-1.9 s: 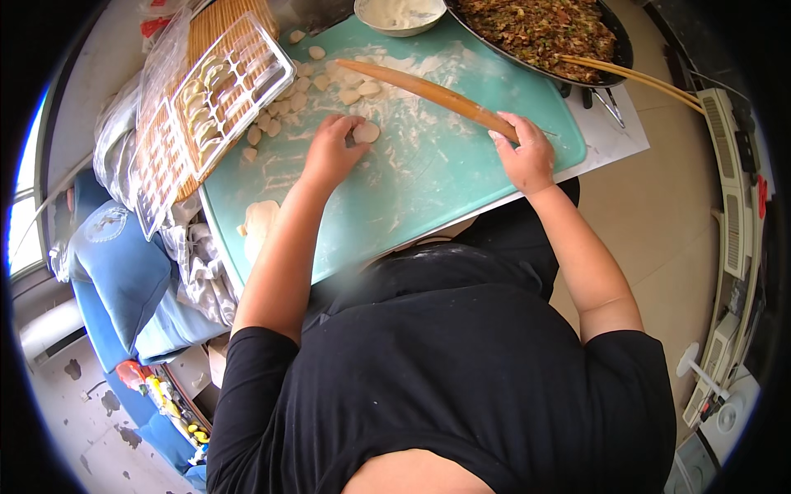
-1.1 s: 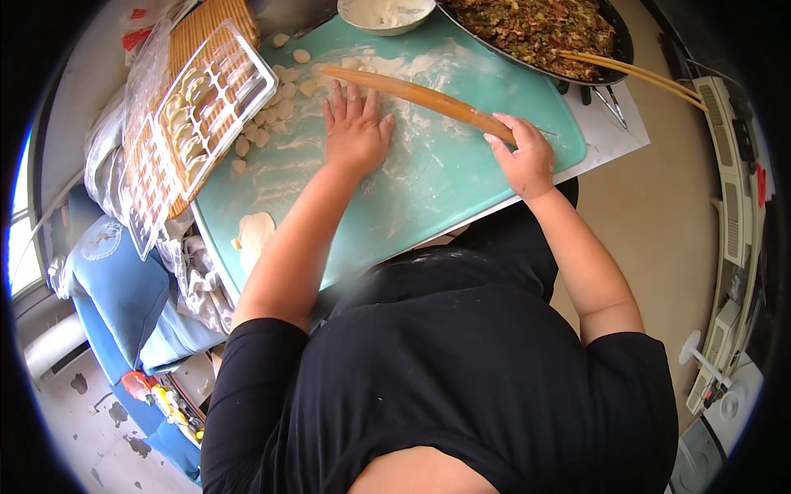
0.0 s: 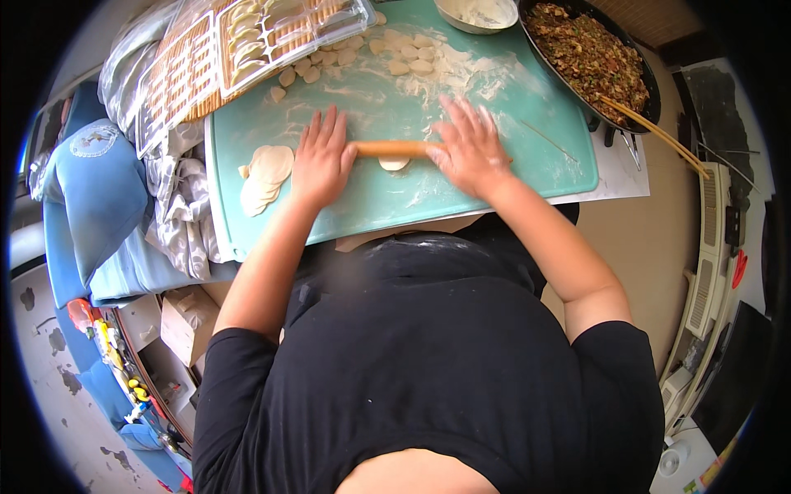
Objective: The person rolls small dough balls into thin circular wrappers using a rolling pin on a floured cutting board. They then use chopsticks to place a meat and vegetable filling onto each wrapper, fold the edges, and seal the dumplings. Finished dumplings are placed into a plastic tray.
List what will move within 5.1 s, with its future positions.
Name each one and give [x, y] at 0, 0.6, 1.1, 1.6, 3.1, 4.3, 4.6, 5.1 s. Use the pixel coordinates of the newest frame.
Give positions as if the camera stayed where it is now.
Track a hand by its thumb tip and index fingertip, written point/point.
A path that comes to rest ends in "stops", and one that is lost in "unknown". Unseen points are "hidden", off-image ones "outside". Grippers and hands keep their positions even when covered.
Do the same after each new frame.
wooden rolling pin: [405, 149] [412, 168] [422, 179] [418, 156] [417, 168] [419, 167] [428, 192] [418, 156]
left hand: [351, 149]/[340, 116] [366, 192]/[356, 154] [367, 215]/[374, 177] [361, 149]/[348, 117] [366, 169]/[360, 137] [376, 152]/[381, 121] [381, 166]/[376, 162] [360, 160]/[348, 128]
right hand: [433, 152]/[438, 121] [445, 170]/[438, 134] [456, 183]/[441, 152] [446, 148]/[439, 112] [443, 173]/[442, 146] [435, 167]/[438, 131] [449, 207]/[443, 183] [435, 163]/[438, 128]

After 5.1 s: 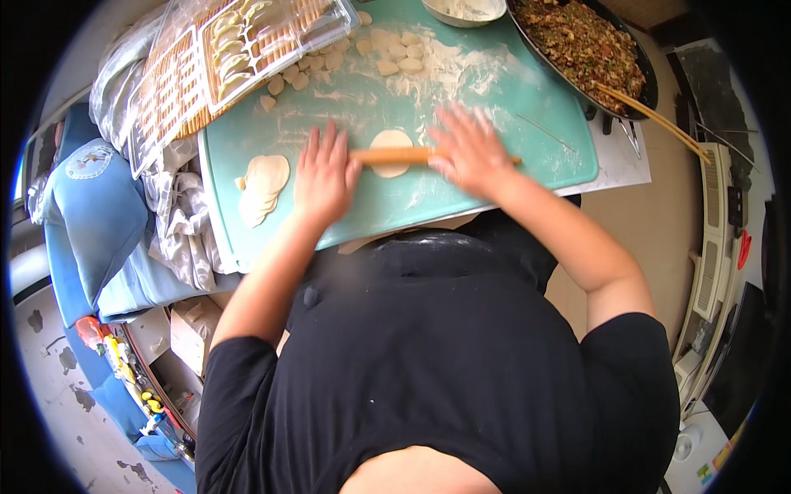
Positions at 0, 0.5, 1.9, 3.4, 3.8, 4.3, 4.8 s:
wooden rolling pin: [414, 156] [419, 168] [454, 177] [496, 93] stops
round piece of dough: [391, 153] [391, 156] [361, 152] [261, 158] stops
left hand: [355, 163]/[341, 132] [368, 187]/[353, 155] [352, 149]/[344, 141] [384, 117]/[378, 97] [397, 99]/[390, 81] [408, 81]/[394, 46] [373, 99]/[362, 86]
right hand: [431, 161]/[432, 125] [441, 173]/[435, 136] [496, 185]/[491, 171] [534, 137]/[543, 122] stops

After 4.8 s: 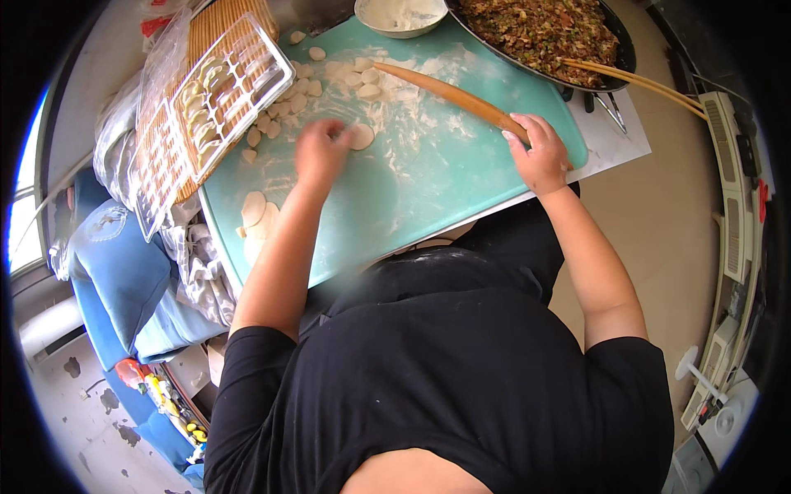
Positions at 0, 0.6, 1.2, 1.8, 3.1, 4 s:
wooden rolling pin: [462, 99] [462, 98] [464, 102] [464, 100] [458, 134] [399, 176]
round piece of dough: [360, 136] [382, 145] [391, 160] [400, 175] [383, 184] [388, 183]
left hand: [346, 131]/[333, 121] [391, 167]/[375, 125] [418, 200]/[395, 153] [391, 170]/[384, 159] [391, 195]/[367, 163] [349, 171]/[334, 143]
right hand: [510, 133]/[516, 116] [509, 133]/[514, 116] [508, 133]/[513, 117] [508, 132]/[514, 116] [493, 149]/[494, 130] [418, 171]/[412, 139]

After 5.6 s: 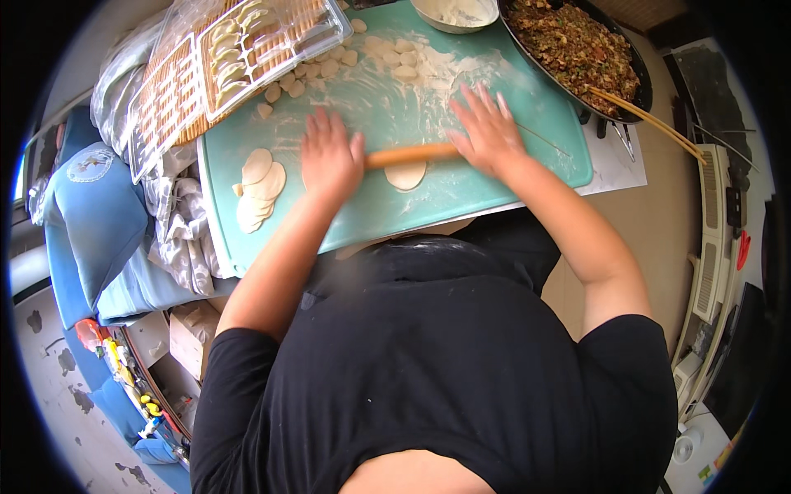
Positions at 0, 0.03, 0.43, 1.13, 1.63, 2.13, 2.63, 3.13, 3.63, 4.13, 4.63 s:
wooden rolling pin: [418, 153] [422, 161] [420, 165] [406, 149] [435, 199] [418, 177] [410, 164] [408, 153] [431, 204] [465, 123] [464, 121]
round piece of dough: [405, 169] [405, 170] [406, 171] [404, 174] [406, 174] [405, 181] [407, 181] [406, 176] [408, 182] [256, 174] [260, 176]
left hand: [357, 138]/[333, 114] [362, 155]/[340, 127] [364, 154]/[342, 126] [345, 126]/[323, 104] [402, 162]/[398, 153] [362, 177]/[359, 149] [356, 146]/[338, 120] [352, 131]/[336, 106] [397, 167]/[391, 159] [244, 173]/[240, 166] [257, 165]/[245, 162]
right hand: [451, 133]/[454, 101] [454, 147]/[455, 113] [459, 154]/[460, 120] [444, 138]/[443, 103] [474, 205]/[467, 184] [454, 179]/[449, 154] [436, 164]/[433, 128] [438, 143]/[436, 107] [476, 207]/[466, 186] [519, 157]/[521, 135] [518, 155]/[521, 134]

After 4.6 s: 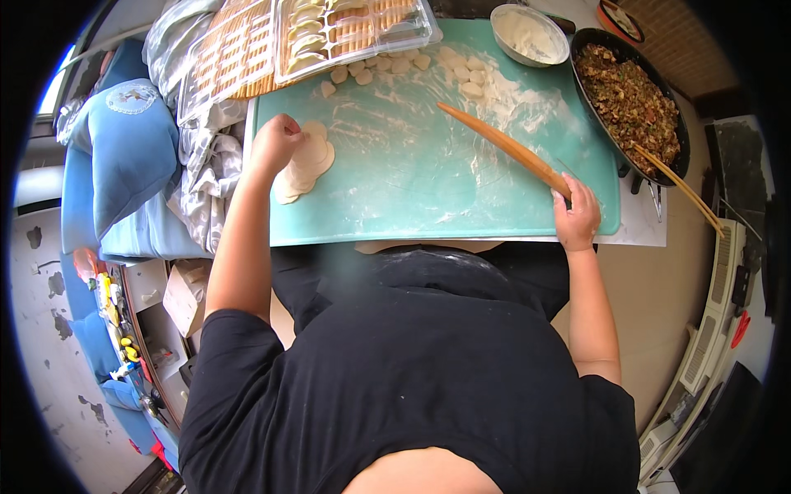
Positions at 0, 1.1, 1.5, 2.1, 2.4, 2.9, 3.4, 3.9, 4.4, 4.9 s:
wooden rolling pin: [515, 149] [542, 126] [539, 126] [536, 126] [536, 128] [537, 127] [538, 126] [537, 131] [537, 130] [461, 185]
round piece of dough: hidden [459, 121] [425, 142] [421, 142] [419, 142] [416, 142] [470, 102] [463, 125] [456, 147] [435, 182]
left hand: [307, 138]/[295, 133] [463, 128]/[465, 105] [420, 152]/[418, 133] [460, 117]/[467, 89] [454, 116]/[460, 87] [422, 104]/[422, 104] [440, 104]/[445, 98] [447, 174]/[467, 139] [456, 158]/[464, 126] [399, 175]/[396, 136]
right hand: [557, 194]/[565, 175] [569, 186]/[583, 173] [567, 186]/[579, 172] [566, 187]/[579, 172] [565, 187]/[578, 173] [566, 186]/[577, 171] [566, 185]/[577, 172] [563, 186]/[576, 172] [564, 184]/[575, 171] [486, 202]/[496, 186]

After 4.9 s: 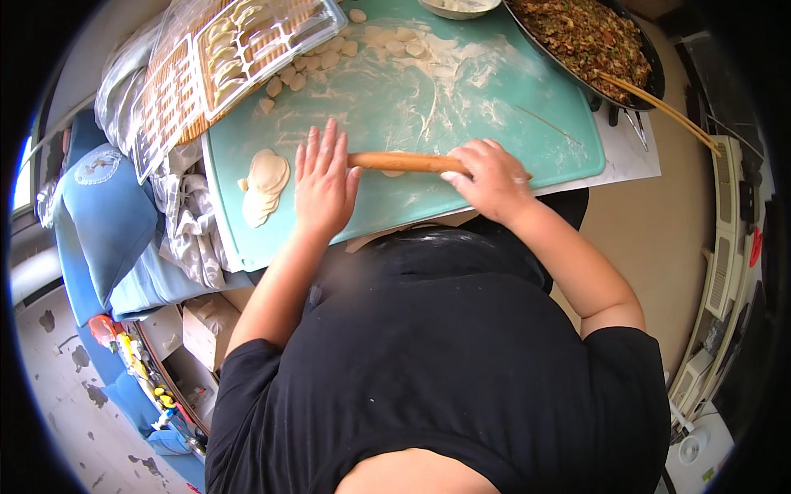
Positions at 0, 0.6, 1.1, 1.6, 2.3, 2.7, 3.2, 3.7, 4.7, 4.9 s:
wooden rolling pin: [420, 162] [409, 148] [417, 174] [428, 180] [412, 137] [403, 133] [418, 151] [425, 165] [411, 136] [427, 180]
round piece of dough: [393, 165] [393, 160] [395, 164] [397, 129] [395, 153] [393, 155] [397, 155] stops
left hand: [356, 168]/[341, 132] [356, 139]/[341, 109] [373, 177]/[364, 145] [384, 142]/[387, 137] [362, 127]/[354, 98] [347, 124]/[330, 98] [364, 148]/[349, 120] [370, 170]/[355, 136] [351, 109]/[328, 85] [373, 176]/[364, 145]
right hand: [451, 172]/[459, 152] [432, 142]/[433, 107] [448, 179]/[439, 144] [458, 189]/[447, 168] [430, 134]/[432, 104] [415, 123]/[413, 89] [435, 140]/[428, 105] [455, 161]/[442, 126] [449, 122]/[448, 89] [461, 181]/[453, 149]

